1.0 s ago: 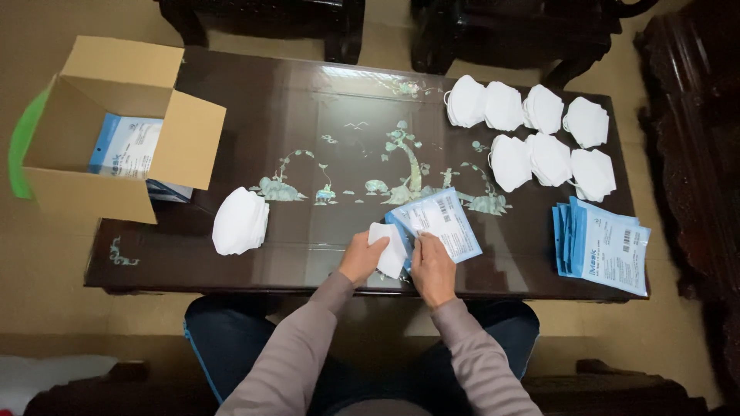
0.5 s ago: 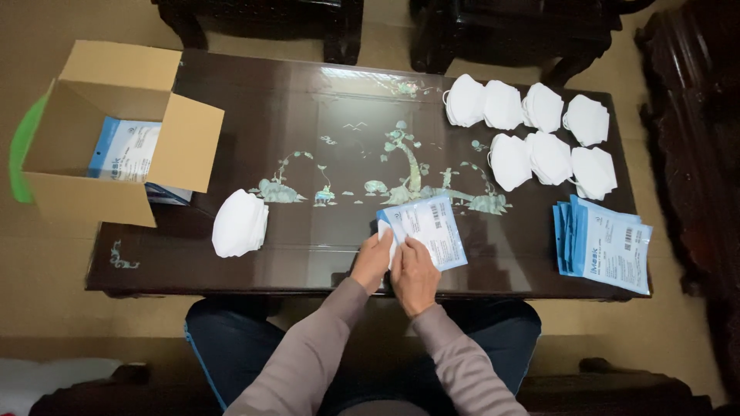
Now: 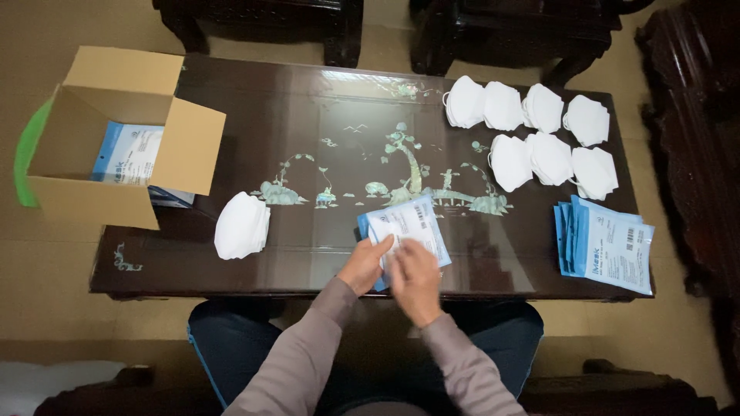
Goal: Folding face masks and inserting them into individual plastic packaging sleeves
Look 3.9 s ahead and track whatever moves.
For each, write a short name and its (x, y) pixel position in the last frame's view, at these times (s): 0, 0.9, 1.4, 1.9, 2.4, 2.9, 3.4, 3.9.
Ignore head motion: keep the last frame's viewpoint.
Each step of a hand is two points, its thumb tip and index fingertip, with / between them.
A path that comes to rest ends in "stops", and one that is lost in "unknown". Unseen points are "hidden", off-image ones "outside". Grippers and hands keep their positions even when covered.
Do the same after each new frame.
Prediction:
blue and white plastic sleeve: (405, 236) (389, 235) (387, 237) (451, 232) (483, 240) stops
white face mask: (240, 225) (240, 225) (240, 225) (240, 225) (240, 225) (240, 225) (240, 222) (355, 239)
left hand: (398, 234)/(403, 237) (375, 236)/(367, 230) (379, 245)/(371, 223) (349, 239)/(337, 217) (350, 240)/(338, 219) (297, 221)/(287, 210) (247, 231)/(217, 223) (342, 233)/(335, 233)
right hand: (395, 253)/(399, 248) (416, 228)/(421, 221) (383, 239)/(389, 217) (446, 237)/(454, 217) (427, 236)/(438, 213) (381, 240)/(391, 219) (382, 237)/(392, 218) (388, 229)/(381, 219)

